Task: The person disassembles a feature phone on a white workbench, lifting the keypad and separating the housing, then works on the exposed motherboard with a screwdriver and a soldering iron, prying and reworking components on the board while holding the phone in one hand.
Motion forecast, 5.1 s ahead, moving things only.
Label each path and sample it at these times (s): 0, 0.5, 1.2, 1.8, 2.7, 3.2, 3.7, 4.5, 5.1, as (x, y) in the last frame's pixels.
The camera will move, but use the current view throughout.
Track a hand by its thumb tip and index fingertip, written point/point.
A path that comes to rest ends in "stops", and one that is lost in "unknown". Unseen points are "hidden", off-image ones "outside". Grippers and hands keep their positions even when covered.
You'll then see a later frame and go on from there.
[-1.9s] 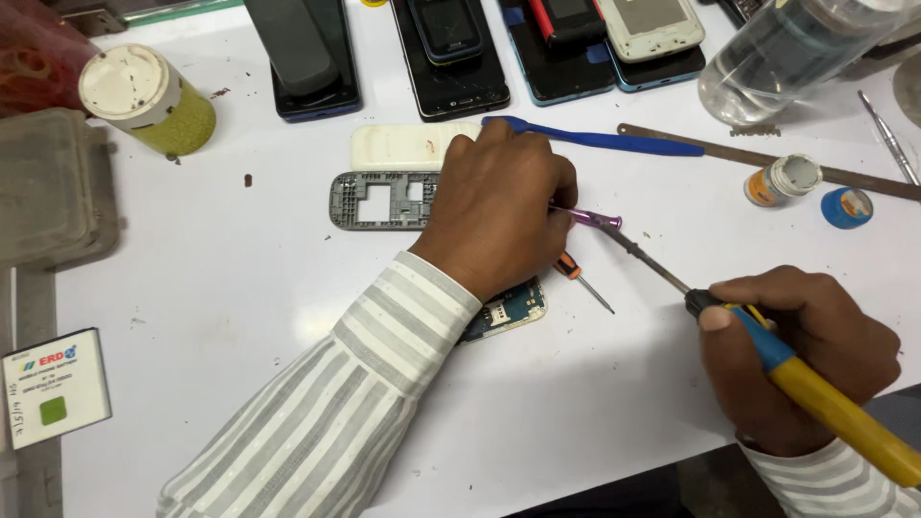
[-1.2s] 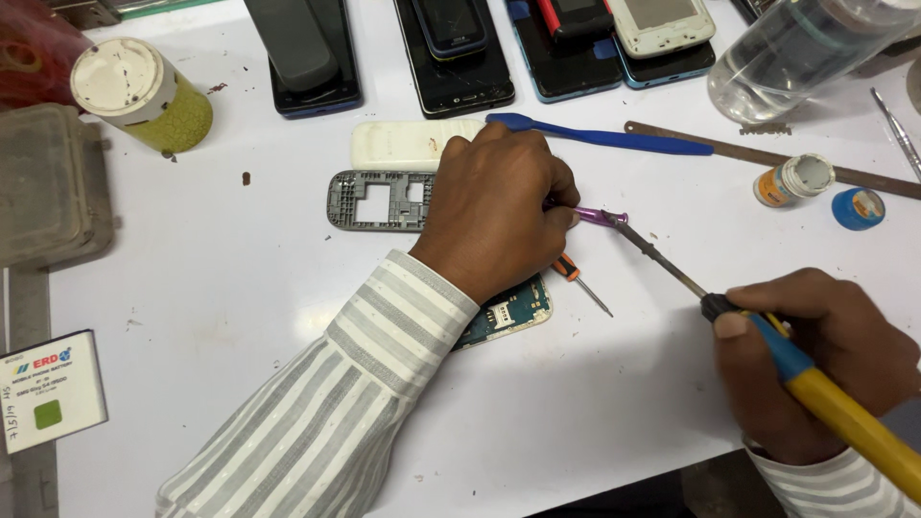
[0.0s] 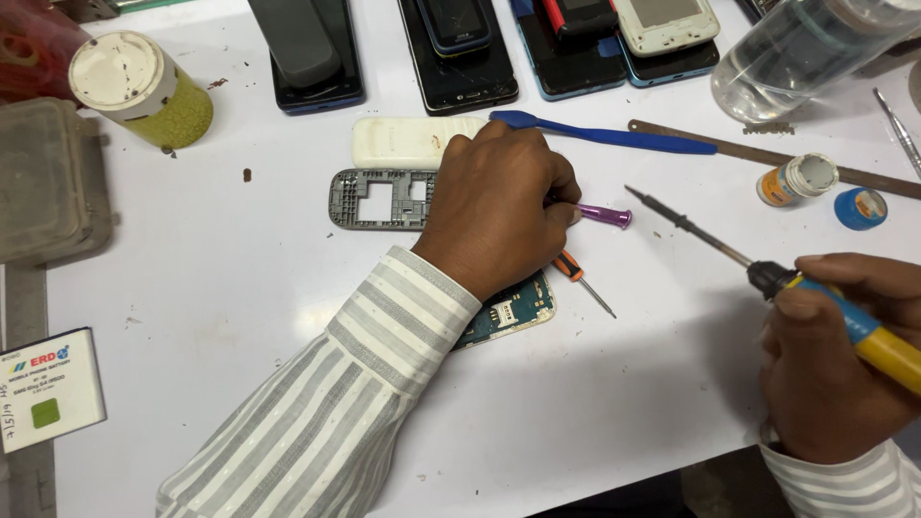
yellow and blue soldering iron: (835, 309) (872, 288) (861, 284) (768, 335) (757, 338) (781, 332) (784, 305) (830, 307) (824, 252)
white phone body with exposed blue motherboard: (495, 312) (495, 312) (495, 312) (495, 312) (495, 312) (495, 312) (495, 296) (500, 232) (462, 219)
purple screwdriver: (589, 211) (585, 208) (586, 208) (590, 197) (587, 193) (587, 193) (568, 194) stops
grey phone inner frame: (409, 200) (409, 200) (409, 200) (406, 205) (390, 205) stops
left hand: (569, 215)/(563, 210) (562, 211)/(555, 208) (565, 213)/(557, 210) (567, 195)/(560, 200) (570, 191)/(565, 194) (565, 192)/(560, 195) (509, 320)/(477, 269) (512, 208)/(516, 186) (394, 131)/(512, 178)
right hand: (788, 272)/(818, 263) (833, 264)/(825, 280) (822, 261)/(820, 272) (725, 318)/(768, 300) (716, 324)/(761, 306) (735, 316)/(788, 297) (740, 299)/(788, 278) (773, 306)/(817, 265) (838, 287)/(780, 242)

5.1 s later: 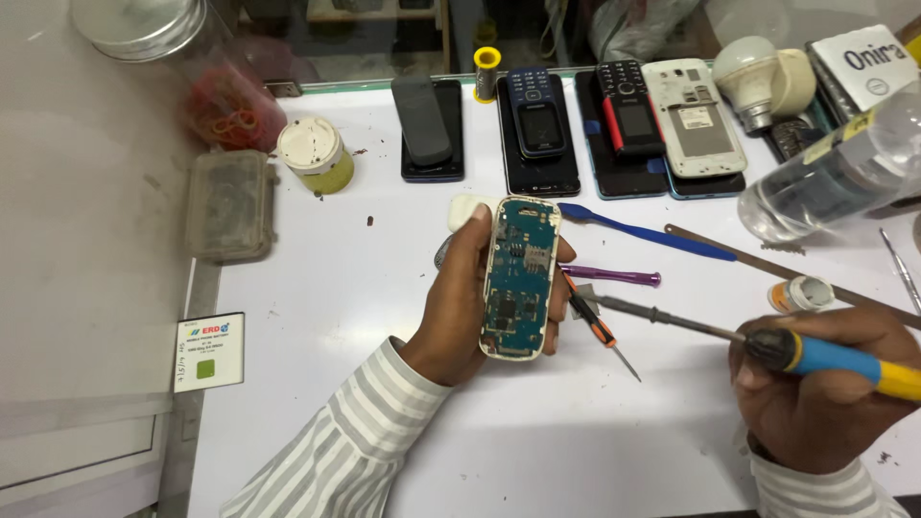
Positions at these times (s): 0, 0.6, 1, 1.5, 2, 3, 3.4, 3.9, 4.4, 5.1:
yellow and blue soldering iron: (820, 357) (839, 375) (825, 393) (808, 395) (795, 396) (776, 397) (762, 403) (749, 416) (766, 409) (756, 415)
white phone body with exposed blue motherboard: (521, 278) (541, 304) (540, 303) (535, 303) (528, 301) (525, 302) (514, 294) (506, 288) stops
left hand: (481, 205)/(566, 253) (509, 231)/(583, 279) (504, 228)/(584, 276) (503, 233)/(575, 280) (495, 230)/(569, 277) (491, 232)/(557, 257) (477, 229)/(539, 253) (471, 223)/(528, 252) stops
right hand: (825, 387)/(787, 342) (862, 371)/(803, 350) (740, 385)/(783, 353) (807, 368)/(773, 355) (808, 383)/(771, 358) (769, 379)/(758, 362) (763, 393)/(749, 364) (735, 415)/(732, 380) (765, 414)/(752, 375) (751, 416)/(738, 383)

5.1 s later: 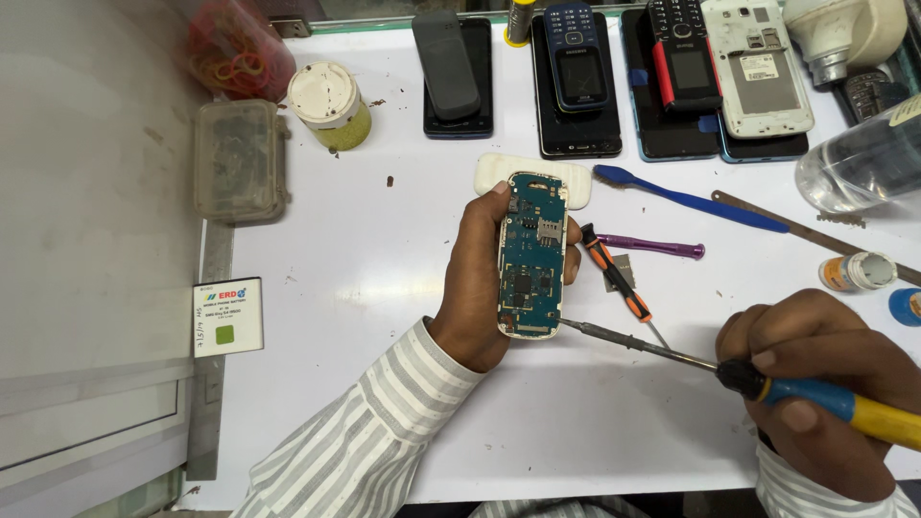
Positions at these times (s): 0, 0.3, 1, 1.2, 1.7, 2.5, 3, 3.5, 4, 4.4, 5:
yellow and blue soldering iron: (792, 394) (790, 393) (821, 342) (809, 341) (774, 338) (774, 407) (783, 445) (797, 437) (780, 391) (774, 391) (824, 372)
white phone body with exposed blue motherboard: (532, 255) (533, 256) (542, 276) (543, 313) (552, 324) (575, 317) (581, 323) (586, 321) (586, 309) (587, 305) (592, 317)
left hand: (498, 185)/(559, 211) (499, 187)/(560, 211) (551, 301)/(564, 245) (535, 339)/(541, 274) (528, 355)/(553, 293) (551, 347)/(566, 262) (551, 362)/(571, 268) (556, 359)/(570, 263) (548, 332)/(571, 243) (547, 329)/(568, 252) (538, 354)/(599, 304)
right hand: (786, 395)/(774, 361) (787, 392)/(773, 361) (851, 367)/(814, 310) (808, 352)/(812, 302) (756, 340)/(782, 309) (738, 391)/(780, 374) (751, 425)/(788, 415) (762, 413)/(799, 399) (754, 374)/(781, 363) (751, 378)/(772, 362) (817, 352)/(819, 354)

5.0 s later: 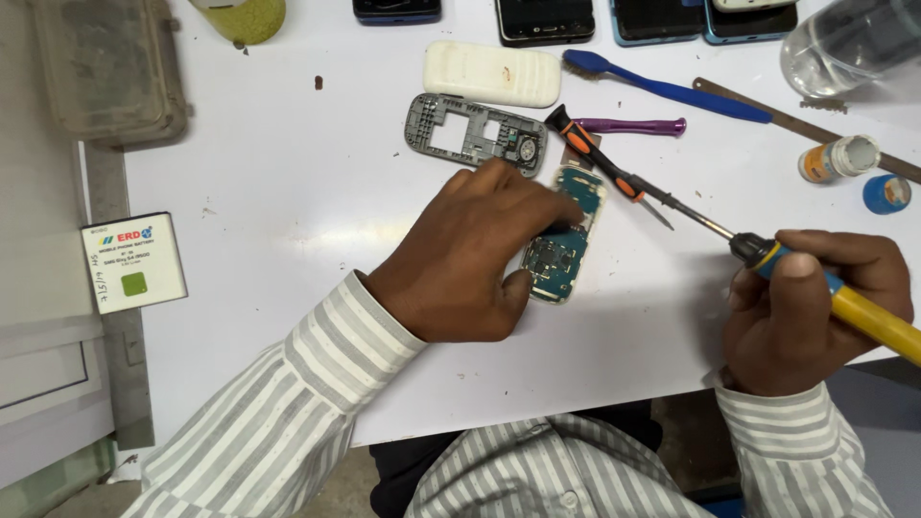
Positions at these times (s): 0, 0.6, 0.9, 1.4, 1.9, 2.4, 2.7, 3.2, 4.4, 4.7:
yellow and blue soldering iron: (794, 269) (778, 268) (766, 276) (734, 304) (736, 310) (743, 315) (741, 321) (737, 327) (784, 316) (773, 312)
white phone body with exposed blue motherboard: (564, 233) (554, 254) (555, 234) (551, 221) (552, 224) (554, 226) (558, 226) (561, 226) (548, 218) (515, 247)
left hand: (508, 278)/(571, 219) (512, 272)/(587, 208) (529, 270)/(550, 187) (529, 257)/(519, 208) (532, 264)/(519, 209) (512, 274)/(529, 195) (514, 263)/(532, 189) (518, 269)/(534, 206) (507, 213)/(536, 140) (525, 210)/(523, 167)
right hand: (791, 250)/(788, 253) (784, 251)/(770, 252) (766, 256)/(755, 258) (726, 285)/(730, 281) (725, 292)/(732, 291) (732, 293)/(740, 293) (730, 300)/(741, 298) (723, 308)/(734, 304) (780, 292)/(780, 296) (767, 294)/(767, 286)

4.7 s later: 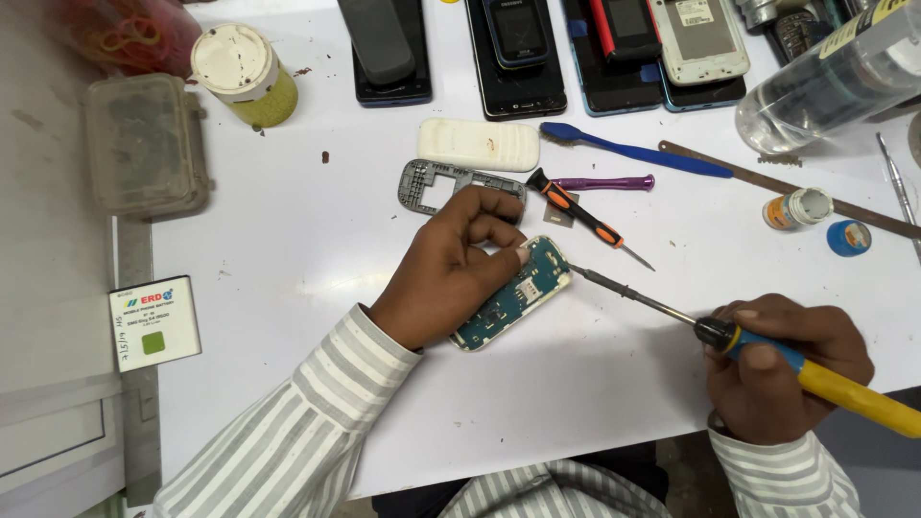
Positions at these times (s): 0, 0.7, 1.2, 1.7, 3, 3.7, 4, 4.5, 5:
yellow and blue soldering iron: (760, 351) (724, 350) (727, 351) (719, 355) (709, 356) (699, 355) (692, 353) stops
white phone body with exposed blue motherboard: (509, 295) (519, 274) (520, 291) stops
left hand: (517, 260)/(514, 220) (509, 296)/(539, 233) (509, 350)/(535, 226) (522, 355)/(547, 214) (522, 359)/(549, 209) (522, 356)/(548, 211) (514, 326)/(527, 198) (510, 325)/(524, 208) (506, 328)/(522, 205)
right hand: (751, 334)/(753, 326) (710, 333)/(719, 326) (711, 331)/(721, 325) (703, 339)/(715, 332) (692, 337)/(703, 333) (682, 341)/(693, 322) (675, 342)/(687, 318) (666, 342)/(682, 319) (667, 340)/(681, 317)

